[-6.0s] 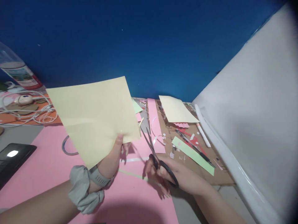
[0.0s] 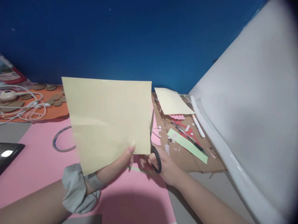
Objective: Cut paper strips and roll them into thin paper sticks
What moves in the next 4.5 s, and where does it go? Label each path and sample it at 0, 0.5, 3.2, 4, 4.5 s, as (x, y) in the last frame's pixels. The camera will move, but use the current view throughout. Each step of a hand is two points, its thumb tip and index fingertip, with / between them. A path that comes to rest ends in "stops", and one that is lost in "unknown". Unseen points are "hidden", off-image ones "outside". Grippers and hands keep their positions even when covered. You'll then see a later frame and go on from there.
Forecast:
right hand: (146, 152)/(143, 166) (150, 153)/(144, 160) (145, 146)/(145, 159) (145, 148)/(147, 159) (145, 154)/(140, 162)

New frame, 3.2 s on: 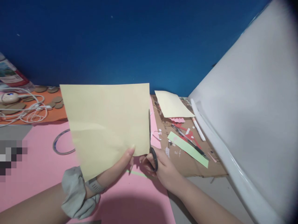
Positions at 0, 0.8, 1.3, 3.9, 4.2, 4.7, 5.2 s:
pale yellow paper sheet: (108, 123) (108, 123) (105, 119) (127, 133) stops
black-handled scissors: (151, 143) (151, 142) (147, 148) (162, 136) (162, 136) stops
left hand: (133, 146)/(131, 168) (133, 145)/(130, 170) (128, 137)/(128, 164) (138, 155)/(133, 176) (137, 154)/(133, 175) (140, 153)/(134, 177) (140, 152)/(134, 174)
right hand: (146, 150)/(145, 163) (145, 151)/(147, 163) (145, 158)/(141, 166) (158, 137)/(154, 148) (158, 137)/(155, 151) (157, 139)/(154, 151) (155, 139)/(151, 148)

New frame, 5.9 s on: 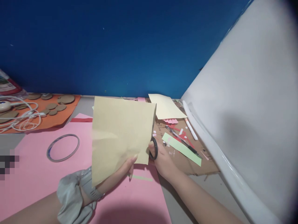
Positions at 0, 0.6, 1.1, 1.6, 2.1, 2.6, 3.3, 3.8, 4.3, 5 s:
pale yellow paper sheet: (122, 135) (123, 136) (123, 137) (123, 136) (129, 138) (128, 138) (114, 130) (113, 127) (174, 95) (168, 101)
black-handled scissors: (153, 136) (153, 135) (152, 135) (153, 135) (152, 136) (152, 137) (152, 136) (153, 139) (190, 129) (188, 129)
left hand: (135, 155)/(130, 177) (135, 154)/(128, 178) (135, 154)/(129, 179) (135, 153)/(129, 180) (135, 157)/(131, 180) (136, 158)/(131, 182) (130, 149)/(128, 173) (128, 145)/(127, 172) (105, 134)/(113, 132) (118, 142)/(124, 145)
right hand: (148, 139)/(138, 139) (147, 140)/(140, 142) (147, 139)/(145, 149) (147, 140)/(144, 148) (147, 141)/(145, 154) (146, 142)/(146, 155) (151, 142)/(144, 152) (140, 152)/(142, 149) (167, 129)/(174, 134) (169, 128)/(175, 133)

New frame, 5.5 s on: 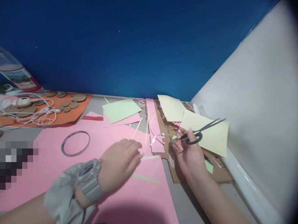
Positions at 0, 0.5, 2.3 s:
black-handled scissors: (200, 131) (191, 131) (189, 141)
light green paper sheet: (121, 110) (121, 110) (98, 81)
left hand: (137, 152)/(138, 152) (113, 125)/(110, 125) (106, 110)/(100, 97)
right hand: (189, 128)/(181, 129) (179, 131)/(174, 134) (166, 145)/(163, 143)

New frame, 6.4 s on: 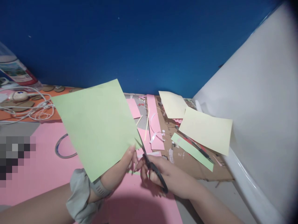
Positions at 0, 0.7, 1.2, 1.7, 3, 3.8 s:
right hand: (148, 173)/(144, 174) (146, 174)/(144, 174) (145, 179)/(143, 174) (143, 176)/(139, 172) (143, 171)/(144, 176) (141, 169)/(147, 175)

